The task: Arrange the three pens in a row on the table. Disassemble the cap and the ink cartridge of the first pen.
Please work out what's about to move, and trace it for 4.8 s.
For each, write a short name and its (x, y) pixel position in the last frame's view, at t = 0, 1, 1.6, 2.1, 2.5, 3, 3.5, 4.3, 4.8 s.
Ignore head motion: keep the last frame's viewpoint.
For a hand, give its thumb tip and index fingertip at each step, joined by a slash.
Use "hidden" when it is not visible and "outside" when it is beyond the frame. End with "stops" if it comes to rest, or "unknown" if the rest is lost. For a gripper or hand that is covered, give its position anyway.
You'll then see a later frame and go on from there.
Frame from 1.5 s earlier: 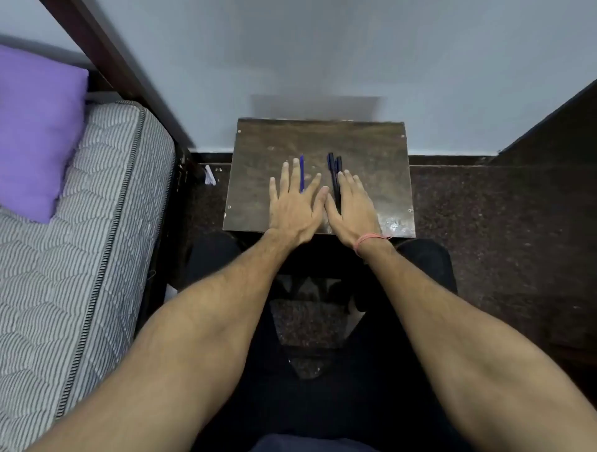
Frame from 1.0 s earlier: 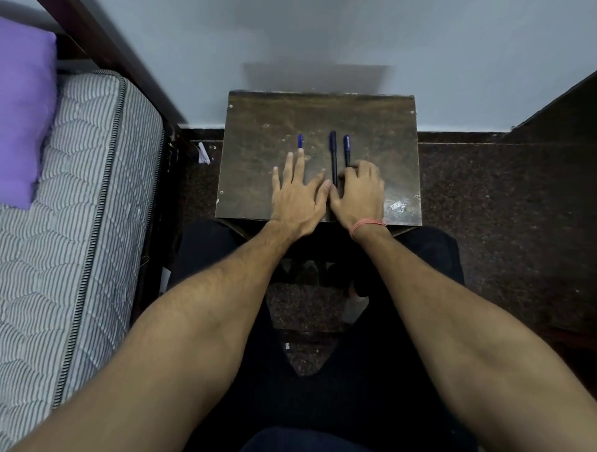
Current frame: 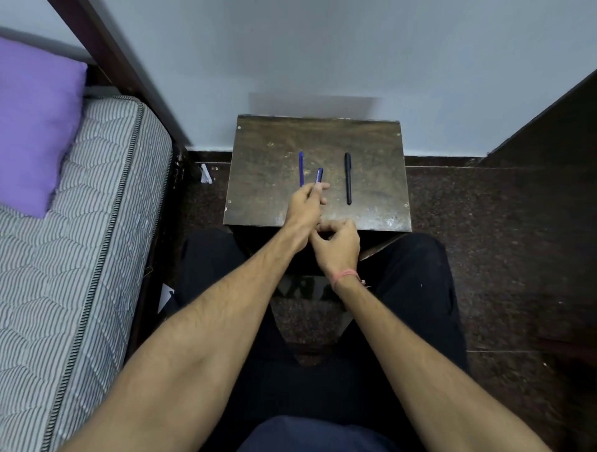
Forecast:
black pen barrel: (317, 198) hidden (282, 194) (274, 187) (286, 194) (315, 219) (313, 223) (313, 220) (311, 218)
black pen cap: (319, 177) (319, 187) (287, 165) (276, 162) stops
black and blue pen tip section: hidden hidden (283, 187) (275, 181) (288, 188) (319, 206) (314, 211) (314, 201) (312, 200)
left hand: (315, 186)/(327, 189) (321, 185)/(338, 212) (283, 202)/(295, 208) (275, 196)/(289, 197) (288, 197)/(299, 201) (315, 222)/(321, 223) (313, 228)/(319, 229) (313, 218)/(321, 213) (310, 215)/(321, 214)
right hand: (307, 226)/(311, 231) (319, 181)/(309, 190) (285, 163)/(293, 159) (270, 157)/(279, 154) (289, 180)/(289, 191) (313, 201)/(310, 214) (315, 203)/(306, 209) (311, 204)/(309, 205) (309, 200)/(310, 192)

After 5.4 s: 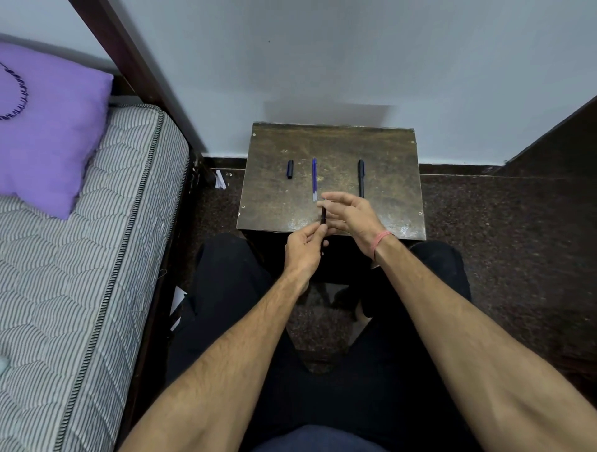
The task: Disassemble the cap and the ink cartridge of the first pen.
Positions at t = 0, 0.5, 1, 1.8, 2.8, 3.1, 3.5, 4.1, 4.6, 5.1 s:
black and blue pen tip section: (324, 212) (326, 209) (327, 207) (330, 201) (299, 184) (285, 188) (285, 188) (291, 187) stops
thin blue ink refill: hidden hidden hidden hidden (302, 207) (289, 207) (287, 206) (304, 202) (301, 197) (287, 180)
left hand: (323, 225)/(329, 222) (326, 227)/(332, 224) (327, 226)/(334, 221) (325, 218)/(324, 216) (301, 219)/(305, 222) (286, 219)/(292, 221) (285, 218)/(291, 220) (300, 213)/(308, 218) (298, 214)/(306, 219) (294, 219)/(302, 223)
right hand: (322, 205)/(320, 200) (317, 214)/(328, 207) (319, 207)/(321, 199) (326, 205)/(327, 194) (296, 186)/(303, 183) (279, 189)/(288, 187) (279, 188)/(289, 185) (302, 208)/(303, 209) (298, 210)/(304, 206) (285, 183)/(291, 181)

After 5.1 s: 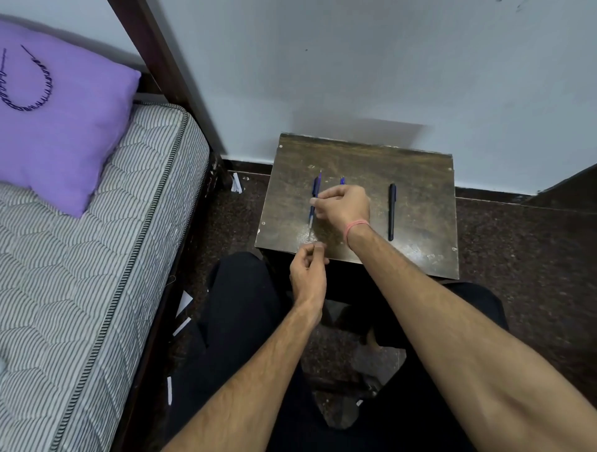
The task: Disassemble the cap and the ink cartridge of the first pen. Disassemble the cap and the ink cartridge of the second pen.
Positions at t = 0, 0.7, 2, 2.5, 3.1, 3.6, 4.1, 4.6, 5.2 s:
black pen barrel: hidden hidden (330, 230) (332, 227) (339, 240) (346, 240) stops
thin blue ink refill: (314, 201) (301, 195) (301, 201) stops
thin blue ink refill: (342, 182) (342, 182) (342, 182) (349, 198) (361, 210) (363, 185) (366, 189) (361, 199) (356, 213)
left hand: (318, 244)/(326, 249) (311, 246)/(322, 245) (334, 229)/(329, 223) (338, 227)/(332, 220) (345, 230)/(341, 224) (351, 233)/(351, 224) stops
right hand: (311, 204)/(319, 203) (305, 199)/(303, 196) (342, 207)/(347, 207) (340, 211)/(347, 217) (356, 219)/(356, 225) (359, 199)/(359, 193) (361, 208)/(360, 204) (354, 216)/(356, 212) (349, 210)/(349, 212)

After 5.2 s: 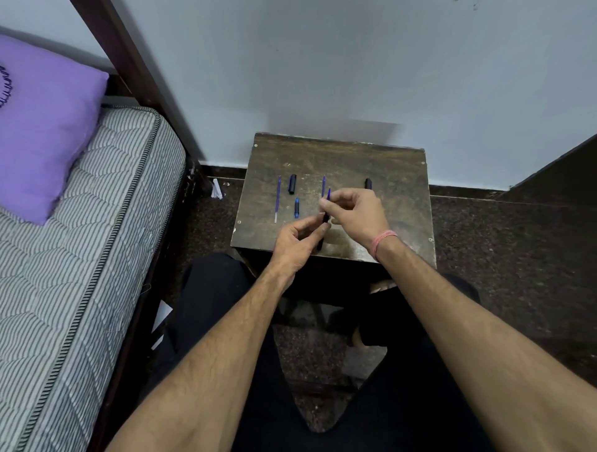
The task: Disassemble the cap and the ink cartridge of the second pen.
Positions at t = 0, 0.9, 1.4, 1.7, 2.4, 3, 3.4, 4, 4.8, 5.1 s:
black pen barrel: (323, 232) (296, 233) (293, 229) (314, 235) stops
black and blue pen tip section: (297, 207) (296, 205) (296, 204) (321, 177) (325, 178) (326, 181) (326, 180) (328, 179) (319, 202) (320, 204)
thin blue ink refill: (327, 202) (297, 206) (291, 204) (317, 206) (320, 204) (320, 203) (320, 205) (321, 205) hidden hidden
left hand: (328, 225)/(328, 213) (300, 223)/(297, 215) (295, 221)/(292, 213) (316, 229)/(313, 219) stops
right hand: (323, 202)/(324, 205) (304, 202)/(308, 208) (292, 210)/(305, 206) (319, 182)/(317, 190) (325, 182)/(319, 187) (326, 189)/(321, 192) (326, 187)/(323, 191) (327, 183)/(323, 190) (316, 207)/(320, 211) (313, 211)/(322, 212)

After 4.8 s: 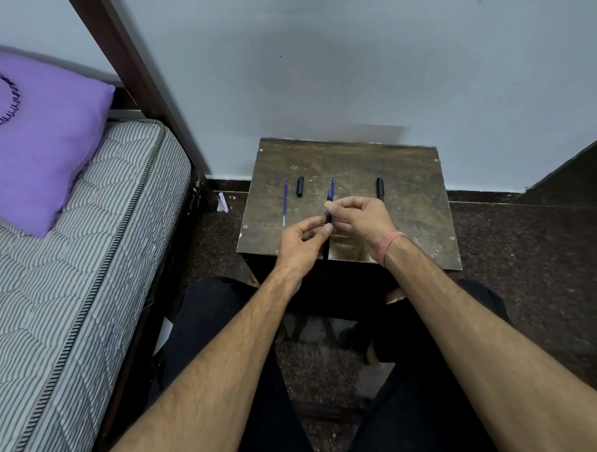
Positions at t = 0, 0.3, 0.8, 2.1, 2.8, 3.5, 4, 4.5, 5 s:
black and blue pen tip section: (329, 200) (330, 203) (334, 208) (329, 207) (327, 208) (324, 210) (324, 211) (320, 208) (317, 208)
right hand: (327, 206)/(331, 210) (323, 210)/(333, 211) (322, 207)/(335, 207) (321, 207)/(331, 207) (332, 211)/(320, 208) (325, 213)/(317, 212) (323, 215)/(316, 215) (313, 210)/(315, 211) (308, 211)/(305, 214)

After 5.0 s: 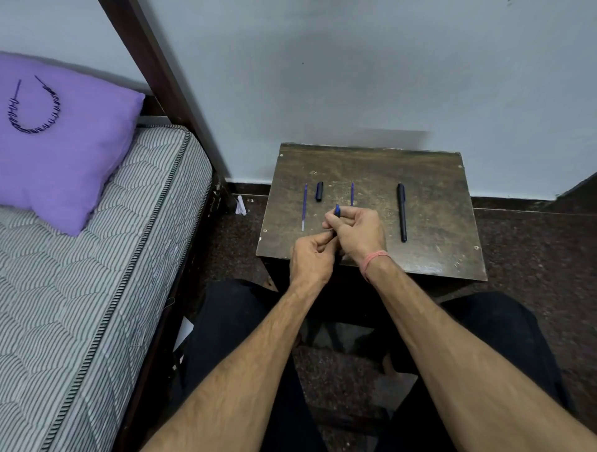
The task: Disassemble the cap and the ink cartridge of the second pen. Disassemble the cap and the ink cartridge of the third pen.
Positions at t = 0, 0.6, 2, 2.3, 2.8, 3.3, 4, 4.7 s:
black pen barrel: (336, 242) (322, 239) (324, 241) stops
black pen cap: (319, 191) (320, 190) (307, 211) (307, 211) hidden hidden (330, 191) (325, 209)
black and blue pen tip section: (337, 214) (320, 212) (326, 215) (324, 220) (327, 223) (327, 223) (325, 215) hidden
left hand: (339, 235)/(344, 230) (326, 232)/(329, 231) (331, 236)/(336, 238) (329, 233)/(333, 236) (329, 236)/(335, 242) (330, 237)/(336, 241) (330, 234)/(335, 239) (328, 233)/(334, 233)
right hand: (328, 217)/(325, 219) (323, 195)/(325, 194) (327, 196)/(322, 192) (315, 196)/(300, 198) (313, 225)/(311, 210) (324, 202)/(314, 196) (327, 194)/(324, 184) (323, 207)/(320, 205)

